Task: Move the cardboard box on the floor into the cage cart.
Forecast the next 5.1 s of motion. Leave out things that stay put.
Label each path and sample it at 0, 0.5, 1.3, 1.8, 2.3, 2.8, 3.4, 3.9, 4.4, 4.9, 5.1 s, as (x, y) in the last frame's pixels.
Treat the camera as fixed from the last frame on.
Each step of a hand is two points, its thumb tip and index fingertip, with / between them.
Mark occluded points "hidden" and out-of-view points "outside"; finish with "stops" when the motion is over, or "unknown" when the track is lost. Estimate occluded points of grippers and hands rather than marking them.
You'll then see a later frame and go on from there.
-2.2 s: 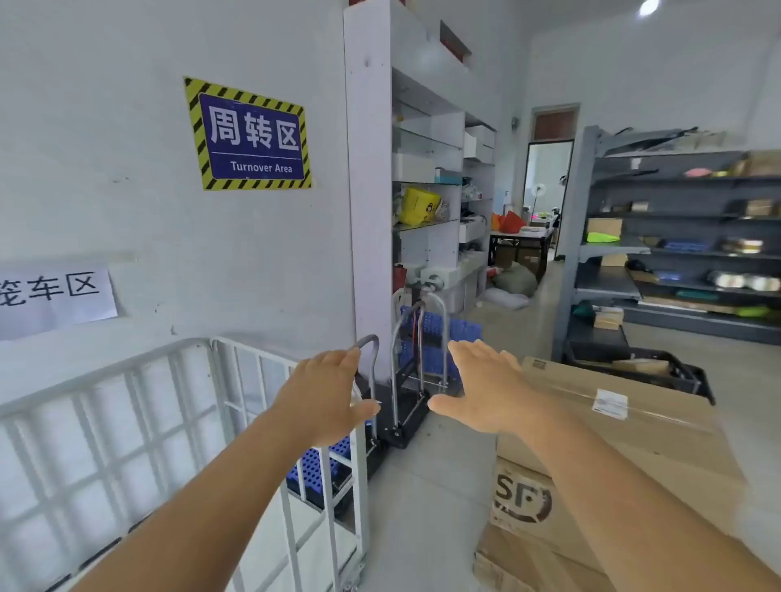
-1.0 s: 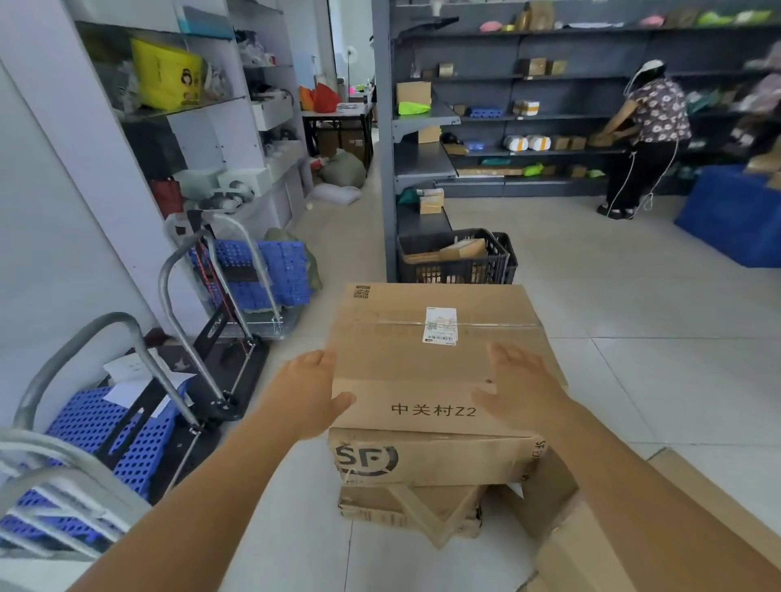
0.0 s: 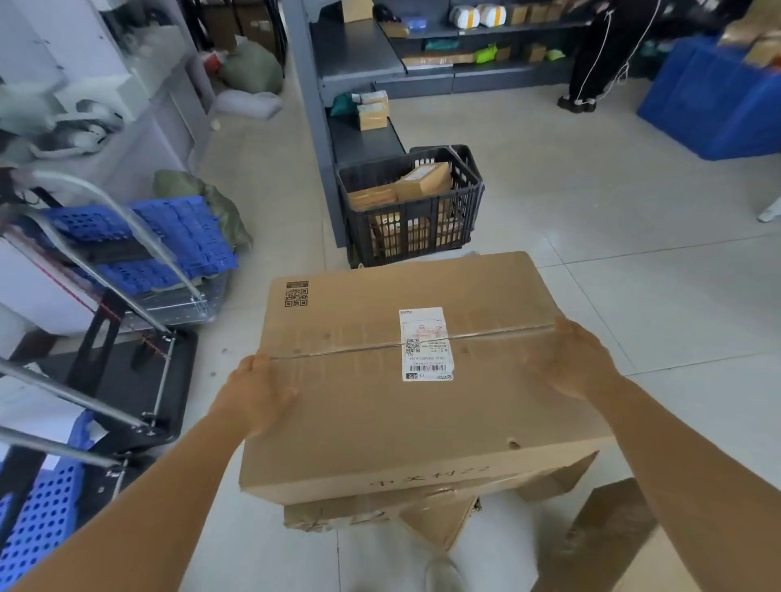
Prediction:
cardboard box with white shipping label: (421, 372) (425, 365) (394, 333) (243, 345) outside hidden hidden hidden outside outside outside
left hand: (294, 387)/(268, 354) (310, 378)/(264, 351) (258, 376)/(201, 356) (9, 476)/outside unknown
right hand: (520, 350)/(555, 317) (525, 349)/(558, 328) (503, 299)/(525, 268) (386, 273)/(402, 230) outside/(60, 287) unknown

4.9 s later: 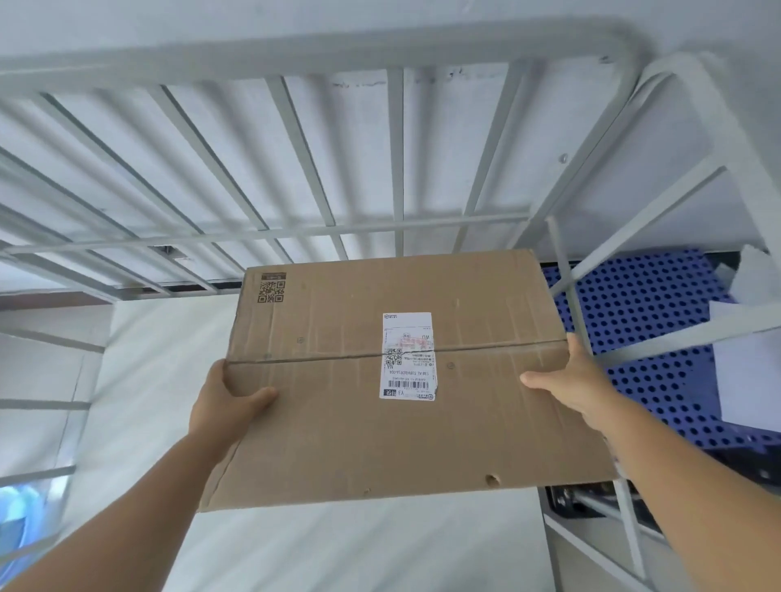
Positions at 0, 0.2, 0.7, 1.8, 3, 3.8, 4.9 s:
cardboard box with white shipping label: (402, 372) (404, 361) (413, 337) (413, 331) (444, 385) stops
left hand: (276, 389)/(240, 366) (297, 375)/(257, 351) (326, 354)/(295, 334) (350, 366)/(319, 334) outside unknown
right hand: (521, 375)/(570, 330) (509, 368)/(552, 328) (496, 345)/(532, 312) (487, 358)/(512, 316) outside unknown

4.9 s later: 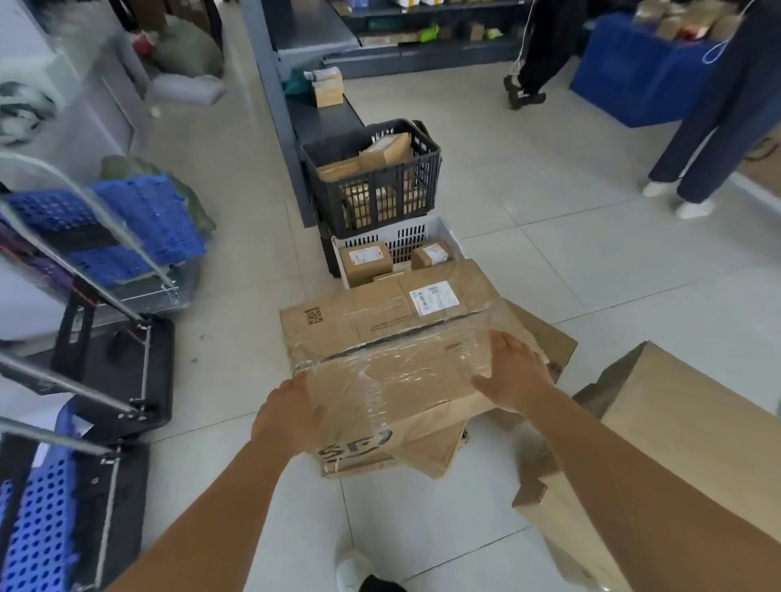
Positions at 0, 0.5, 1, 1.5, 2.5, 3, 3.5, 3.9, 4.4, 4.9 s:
worn, heavily taped SF cardboard box: (397, 360) (406, 343) (408, 350) (414, 349) (330, 332) (177, 374) outside hidden hidden hidden
left hand: (323, 402)/(306, 365) (321, 368)/(301, 346) (331, 373)/(294, 361) (339, 373)/(306, 357) (177, 413)/(100, 389) outside unknown
right hand: (471, 372)/(493, 324) (485, 329)/(506, 297) (479, 330)/(505, 297) (480, 334)/(497, 301) (448, 289)/(460, 235) (373, 275)/(380, 196) (75, 398)/(81, 167) unknown

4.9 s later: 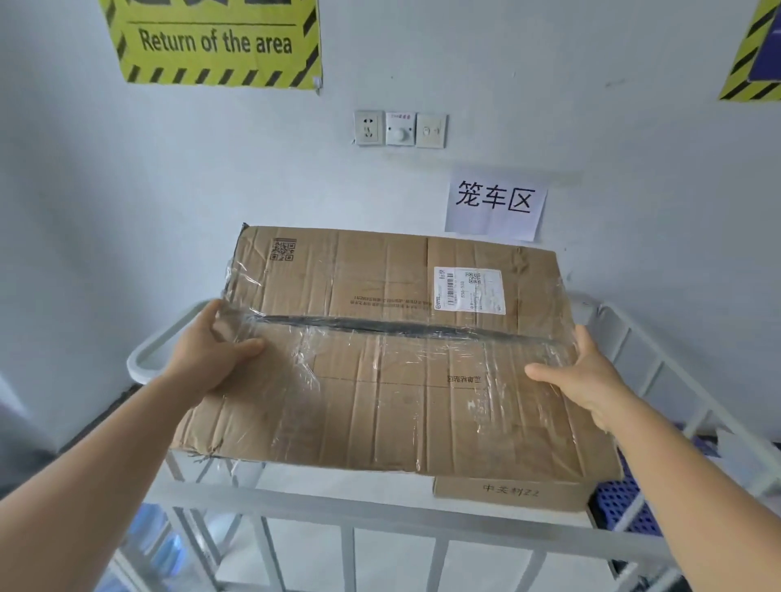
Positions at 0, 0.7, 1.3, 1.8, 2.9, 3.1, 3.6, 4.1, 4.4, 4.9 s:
worn, heavily taped SF cardboard box: (398, 350) (366, 361) (348, 387) (347, 408) (355, 404) stops
left hand: (264, 340)/(226, 301) (280, 356)/(252, 333) (280, 382)/(261, 367) (289, 405)/(276, 392) (308, 414)/(297, 395) (322, 406)/(313, 390) (356, 382)/(353, 363) (410, 392)/(412, 367) (440, 397)/(448, 370) (544, 508)/(577, 471)
right hand: (523, 368)/(575, 321) (437, 365)/(465, 344) (407, 391)/(434, 377) (397, 414)/(423, 404) (396, 419)/(418, 401) (389, 413)/(406, 392) (397, 390)/(409, 362) (438, 399)/(458, 368) (469, 407)/(503, 379) (583, 563)/(676, 555)

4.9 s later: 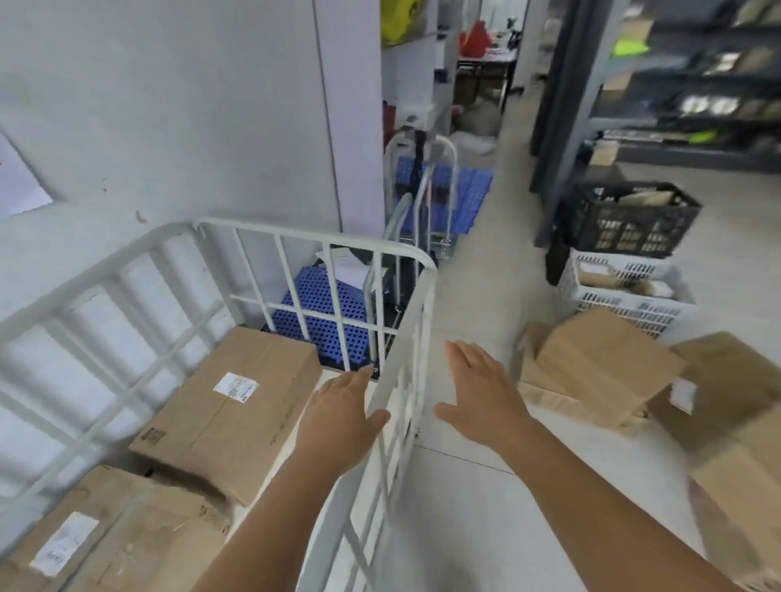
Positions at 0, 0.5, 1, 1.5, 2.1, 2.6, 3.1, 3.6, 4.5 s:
plain cardboard box with rectangular stamp: (750, 482) (750, 482) (750, 482) (750, 482) (750, 482) outside outside outside outside
left hand: (389, 400)/(371, 353) (610, 401)/(593, 354) outside outside outside outside outside outside (722, 235)/(670, 196)
right hand: (431, 395)/(445, 332) (654, 424)/(684, 372) outside outside outside outside outside outside outside

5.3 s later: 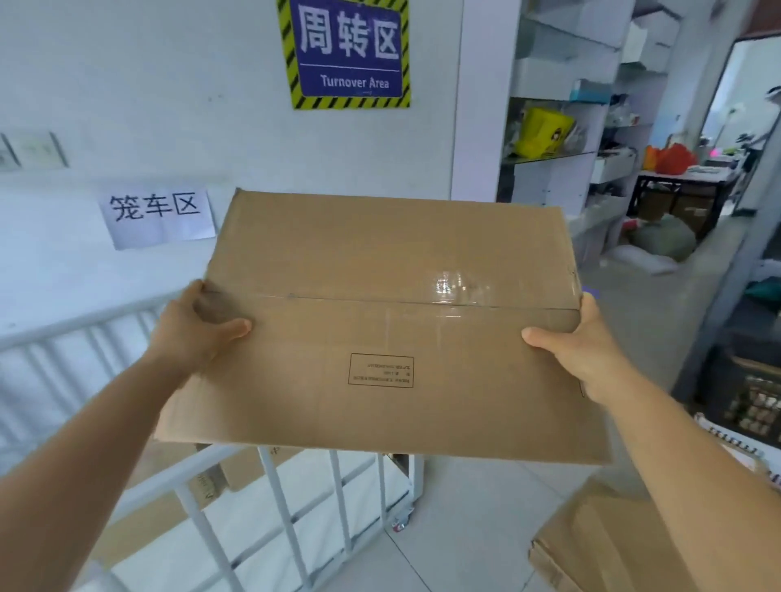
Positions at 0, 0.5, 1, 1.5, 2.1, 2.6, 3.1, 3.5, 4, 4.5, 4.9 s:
plain cardboard box with rectangular stamp: (388, 323) (213, 299) (182, 327) (234, 393) (284, 432) (302, 458) (310, 467) (312, 468) stops
left hand: (255, 320)/(208, 284) (67, 319)/(35, 304) (51, 355)/(16, 346) (145, 404)/(111, 411) (209, 453)/(186, 460) (238, 485)/(212, 495) (254, 492)/(228, 502) (261, 495)/(233, 506) (265, 438)/(249, 427) (268, 372)/(259, 356) (294, 349)/(293, 329)
right hand: (516, 331)/(562, 299) (316, 286)/(361, 261) (262, 295)/(292, 279) (290, 344)/(310, 329) (326, 387)/(343, 368) (340, 416)/(356, 398) (349, 432)/(360, 419) (353, 433)/(367, 413) (323, 412)/(323, 390) (299, 365)/(308, 340) (318, 345)/(339, 318)

